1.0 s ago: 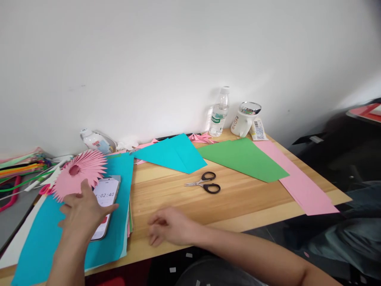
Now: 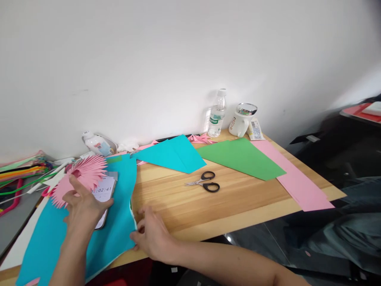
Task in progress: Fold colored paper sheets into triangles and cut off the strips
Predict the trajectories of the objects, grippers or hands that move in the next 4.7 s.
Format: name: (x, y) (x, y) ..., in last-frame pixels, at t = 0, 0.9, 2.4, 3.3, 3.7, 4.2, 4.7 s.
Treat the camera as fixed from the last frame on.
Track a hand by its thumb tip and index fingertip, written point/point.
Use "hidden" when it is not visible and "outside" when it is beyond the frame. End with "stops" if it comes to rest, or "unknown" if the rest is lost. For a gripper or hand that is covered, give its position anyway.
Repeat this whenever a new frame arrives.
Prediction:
folded turquoise paper sheet: (175, 154) (175, 154) (175, 154) (173, 152) (173, 152) (175, 152) (176, 137)
stack of colored paper with turquoise top sheet: (80, 222) (84, 230) (96, 221) (92, 213) stops
smartphone: (104, 199) (106, 194) (106, 176) (98, 188) stops
pink paper flower: (80, 180) (81, 176) (75, 170) (76, 173) stops
left hand: (114, 198)/(69, 176) (115, 193)/(74, 170) (120, 169)/(94, 152) (178, 167)/(179, 161) (179, 169)/(181, 165) (182, 169)/(183, 166) (170, 154)/(164, 154)
right hand: (132, 237)/(136, 216) (128, 227)/(126, 223) (126, 260)/(134, 227) (194, 161)/(198, 156) (195, 163)/(198, 155) (202, 151)/(202, 149) (200, 145)/(199, 146)

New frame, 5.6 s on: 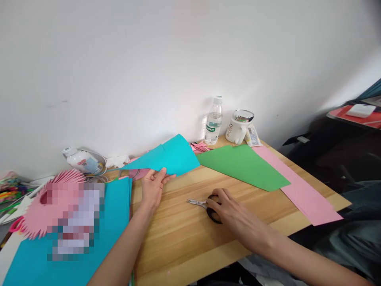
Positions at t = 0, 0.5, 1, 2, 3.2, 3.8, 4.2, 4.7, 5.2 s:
folded turquoise paper sheet: (168, 157) (158, 149) (166, 148) (170, 149) (168, 147) stops
black-handled scissors: (206, 205) (204, 203) (186, 193) (190, 189) stops
left hand: (168, 170)/(158, 179) (167, 163)/(159, 170) (165, 162)/(159, 166) (176, 167)/(177, 174) (177, 170)/(177, 180) stops
right hand: (218, 210)/(209, 212) (216, 208)/(202, 195) (177, 203)/(177, 189) (181, 198)/(181, 188) (183, 197)/(177, 186) (182, 196)/(177, 187) stops

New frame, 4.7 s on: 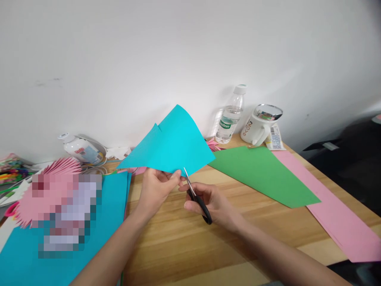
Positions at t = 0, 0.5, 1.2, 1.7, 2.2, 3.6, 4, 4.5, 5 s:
folded turquoise paper sheet: (171, 145) (170, 144) (168, 146) (168, 145) (169, 145) (194, 162) stops
black-handled scissors: (195, 195) (194, 194) (194, 194) (194, 194) (194, 194) (204, 207) (195, 213) (196, 213) (196, 197)
left hand: (183, 172)/(183, 183) (182, 171)/(181, 182) (182, 172)/(180, 183) (183, 172)/(180, 184) (182, 172)/(181, 185) (183, 165)/(191, 180) (195, 186)/(188, 193) (191, 189)/(187, 195) (174, 170)/(179, 175)
right hand: (184, 209)/(181, 195) (184, 209)/(181, 196) (184, 205)/(181, 197) (184, 206)/(182, 197) (184, 205)/(183, 199) (229, 201)/(190, 224) (213, 206)/(182, 229) (215, 207)/(181, 229) (217, 227)/(179, 196)

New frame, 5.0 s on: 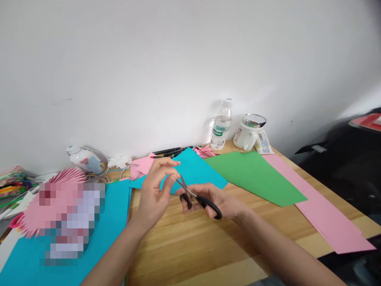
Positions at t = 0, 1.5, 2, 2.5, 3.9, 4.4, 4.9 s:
black-handled scissors: (193, 196) (187, 185) (193, 187) (194, 187) (191, 179) (197, 177) (193, 180)
crumpled white tissue: (120, 161) (143, 153) (183, 182) (186, 186) (179, 182) (194, 194) (188, 195)
left hand: (173, 173)/(177, 178) (138, 153)/(142, 145) (184, 171)/(183, 171) (191, 175)/(187, 182) (187, 176)/(179, 179) (200, 181)/(192, 186) (197, 185)/(190, 185)
right hand: (210, 219)/(178, 197) (190, 192)/(185, 177) (194, 195)/(190, 181) (199, 192)/(194, 182) (195, 188)/(188, 167) (197, 178)/(196, 187) (195, 182)/(194, 188)

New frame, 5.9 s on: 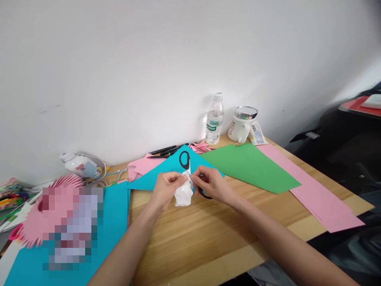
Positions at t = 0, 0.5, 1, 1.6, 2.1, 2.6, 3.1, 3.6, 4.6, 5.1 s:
black-handled scissors: (190, 175) (190, 173) (191, 175) (193, 173) (191, 174) (193, 171) (190, 175) (191, 176) (192, 174) (195, 169)
crumpled white tissue: (183, 191) (186, 192) (185, 197) (186, 192) (184, 191) (177, 189) (185, 194) (187, 194) (157, 180) (179, 184)
left hand: (191, 177)/(186, 183) (192, 175)/(187, 181) (193, 178)/(186, 185) (190, 174)/(185, 182) (187, 171)/(182, 180) (183, 172)/(180, 178) (188, 172)/(186, 182) (189, 173)/(187, 181) (162, 159)/(159, 165) (181, 165)/(180, 171)
right hand: (190, 177)/(196, 184) (190, 175)/(198, 183) (190, 179)/(200, 183) (191, 172)/(199, 180) (189, 176)/(197, 184) (193, 172)/(202, 179) (190, 176)/(198, 184) (190, 175)/(198, 184) (192, 173)/(199, 183) (196, 168)/(200, 178)

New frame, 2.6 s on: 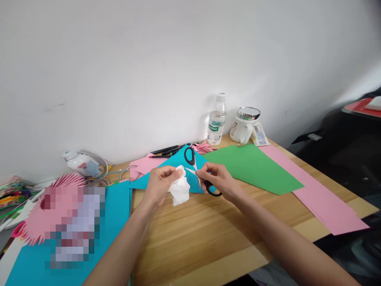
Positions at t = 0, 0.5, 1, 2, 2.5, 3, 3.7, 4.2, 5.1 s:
crumpled white tissue: (179, 188) (188, 193) (189, 194) (159, 179) (181, 184) (187, 195) (173, 202) (183, 196) (186, 193)
left hand: (186, 171)/(182, 178) (191, 172)/(188, 181) (192, 173)/(189, 181) (164, 158)/(161, 164) (183, 165)/(182, 170) (192, 174)/(187, 181) (189, 182)/(181, 190) (189, 174)/(185, 182) (187, 174)/(185, 180)

